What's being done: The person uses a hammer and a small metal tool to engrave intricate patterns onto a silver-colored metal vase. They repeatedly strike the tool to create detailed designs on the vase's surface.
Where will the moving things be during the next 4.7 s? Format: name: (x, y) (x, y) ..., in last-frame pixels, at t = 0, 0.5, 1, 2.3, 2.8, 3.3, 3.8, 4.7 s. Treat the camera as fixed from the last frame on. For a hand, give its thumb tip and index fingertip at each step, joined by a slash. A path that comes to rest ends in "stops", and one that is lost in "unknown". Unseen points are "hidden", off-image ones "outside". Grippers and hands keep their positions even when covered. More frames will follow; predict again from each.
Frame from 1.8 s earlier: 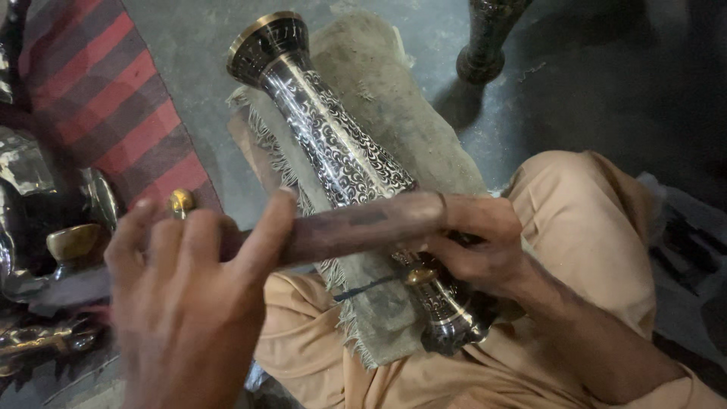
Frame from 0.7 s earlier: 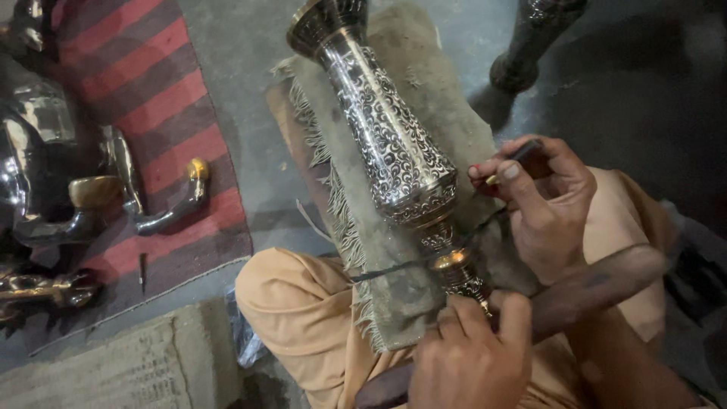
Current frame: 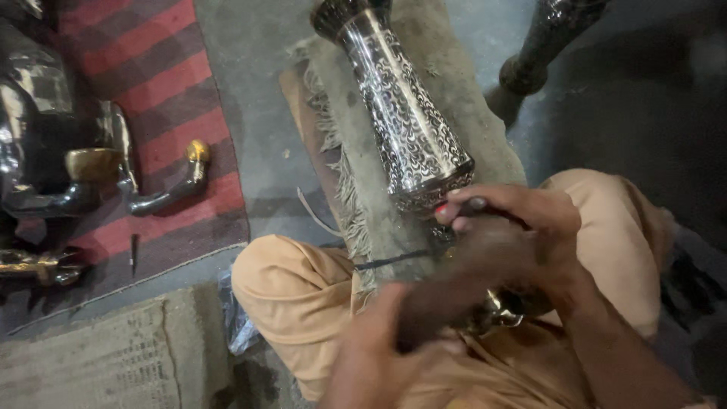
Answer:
dark wooden mallet stick: (437, 301) (338, 260) (330, 243) (332, 241) (332, 233) (341, 231) (333, 208) (363, 201)
left hand: (450, 348)/(425, 292) (339, 296)/(321, 227) (305, 267)/(312, 201) (299, 246)/(324, 192) (315, 238)/(316, 177) (321, 265)/(324, 192) (304, 208)/(361, 147) (334, 244)/(346, 139)
right hand: (462, 228)/(460, 189) (459, 222)/(464, 196) (462, 213)/(466, 199) (462, 218)/(458, 205) (466, 217)/(458, 203) (468, 214)/(477, 189) (466, 222)/(472, 204) (456, 216)/(463, 203)

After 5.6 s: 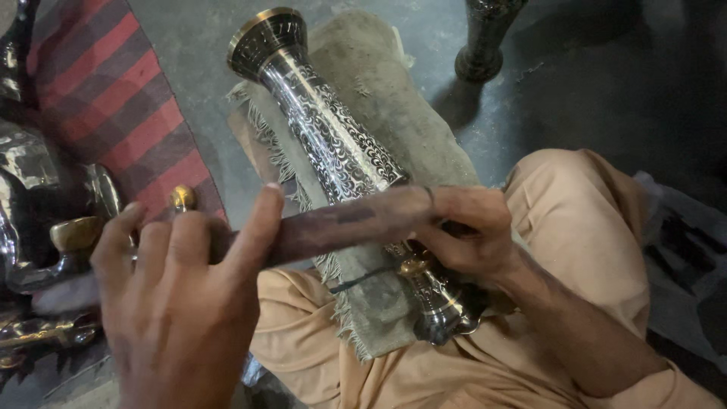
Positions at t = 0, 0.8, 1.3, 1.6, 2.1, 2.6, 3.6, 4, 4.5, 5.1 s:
dark wooden mallet stick: (267, 242) (283, 223) (289, 232) (459, 315) (488, 296) (414, 309) (292, 278) (287, 278) (266, 288) (270, 284)
small metal engraving chisel: hidden (408, 216) (414, 204) (470, 149) (471, 145) (415, 207) hidden hidden hidden hidden
left hand: (235, 245)/(269, 190) (263, 262)/(263, 185) (273, 276)/(263, 218) (461, 350)/(424, 305) (465, 304)/(449, 294) (440, 344)/(399, 291) (268, 303)/(251, 248) (289, 318)/(251, 249) (267, 294)/(253, 246) (271, 291)/(248, 247)
right hand: (410, 224)/(407, 206) (408, 226)/(404, 209) (414, 213)/(408, 195) (477, 145)/(472, 129) (475, 141)/(472, 125) (414, 220)/(402, 193) (407, 219)/(402, 204) (404, 219)/(406, 197) (417, 205)/(415, 188) (419, 206)/(415, 189)

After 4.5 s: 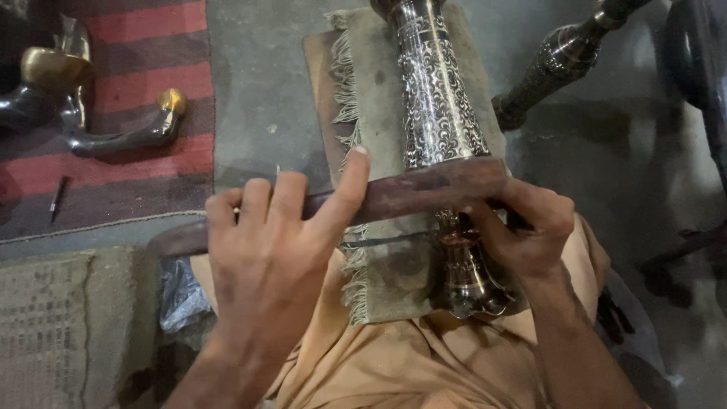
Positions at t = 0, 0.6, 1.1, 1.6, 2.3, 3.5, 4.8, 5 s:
dark wooden mallet stick: (335, 206) (341, 204) (342, 196) (362, 196) (347, 163) (385, 157) (405, 251) (480, 307)
small metal engraving chisel: hidden hidden hidden (484, 190) hidden hidden (526, 162) (522, 166)
left hand: (320, 216)/(356, 155) (325, 215)/(353, 152) (330, 206)/(365, 140) (351, 236)/(352, 158) (324, 161)/(381, 114) (348, 166)/(389, 108) (415, 283)/(400, 238) (457, 305)/(450, 284)
right hand: (470, 196)/(478, 179) (472, 197)/(478, 179) (466, 202)/(469, 186) (478, 189)/(481, 171) (459, 211)/(475, 194) (462, 203)/(466, 191) (522, 164)/(524, 150) (518, 169)/(521, 156)

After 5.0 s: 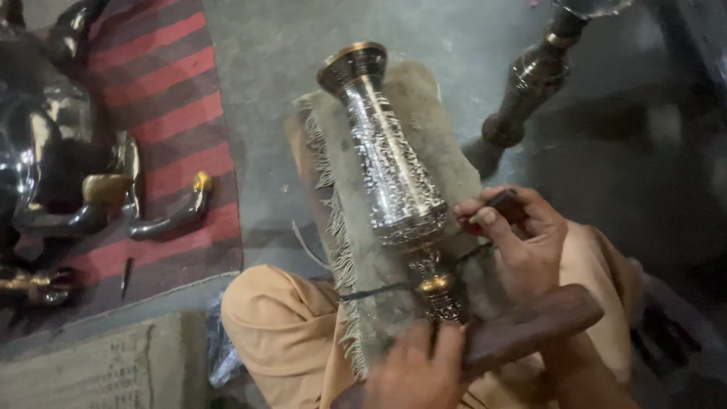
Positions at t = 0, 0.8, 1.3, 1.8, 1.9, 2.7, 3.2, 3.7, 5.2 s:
dark wooden mallet stick: (477, 350) (385, 331) (331, 283) (339, 277) (302, 276) (309, 280) (317, 270) (323, 263) (295, 310)
small metal engraving chisel: (488, 208) (455, 225) (438, 241) (443, 239) (443, 239) hidden hidden hidden (510, 344)
black cord strap: (392, 287) (392, 287) (392, 287) (392, 287) (392, 287) (392, 287) (392, 287) (392, 287) (448, 266)
left hand: (456, 349)/(443, 329) (406, 363)/(376, 312) (323, 329)/(303, 265) (297, 293)/(312, 238) (279, 284)/(302, 231) (301, 282)/(309, 236) (302, 282)/(306, 232) (287, 274)/(308, 228) (408, 302)/(400, 282)
right hand: (485, 211)/(485, 198) (451, 235)/(445, 211) (430, 247)/(427, 228) (445, 248)/(447, 229) (439, 252)/(440, 227) (440, 248)/(437, 238) (442, 251)/(438, 244) (435, 246)/(432, 230) (456, 360)/(468, 334)

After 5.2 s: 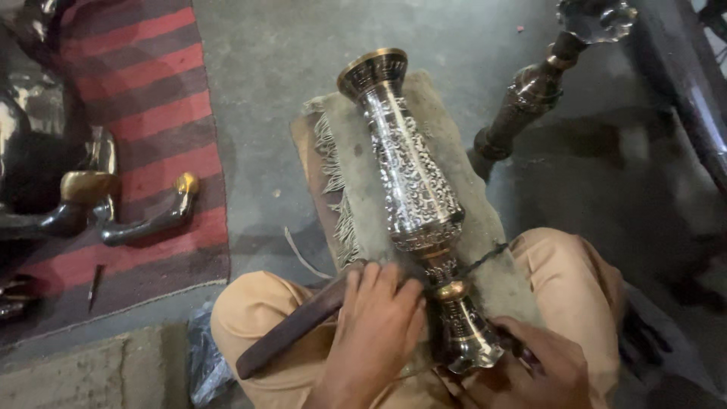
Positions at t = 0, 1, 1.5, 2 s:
dark wooden mallet stick: (304, 320) (298, 354) hidden hidden
engraved silver and black vase: (420, 204) (448, 297) (453, 293) (453, 293)
black cord strap: (460, 275) (452, 241) (442, 247) (442, 247)
left hand: (421, 311)/(412, 291) (416, 237)/(409, 243) (364, 240)/(355, 230) (385, 248)/(386, 225)
right hand: (466, 369)/(479, 343) outside (568, 357)/(572, 338) (448, 242)/(447, 232)

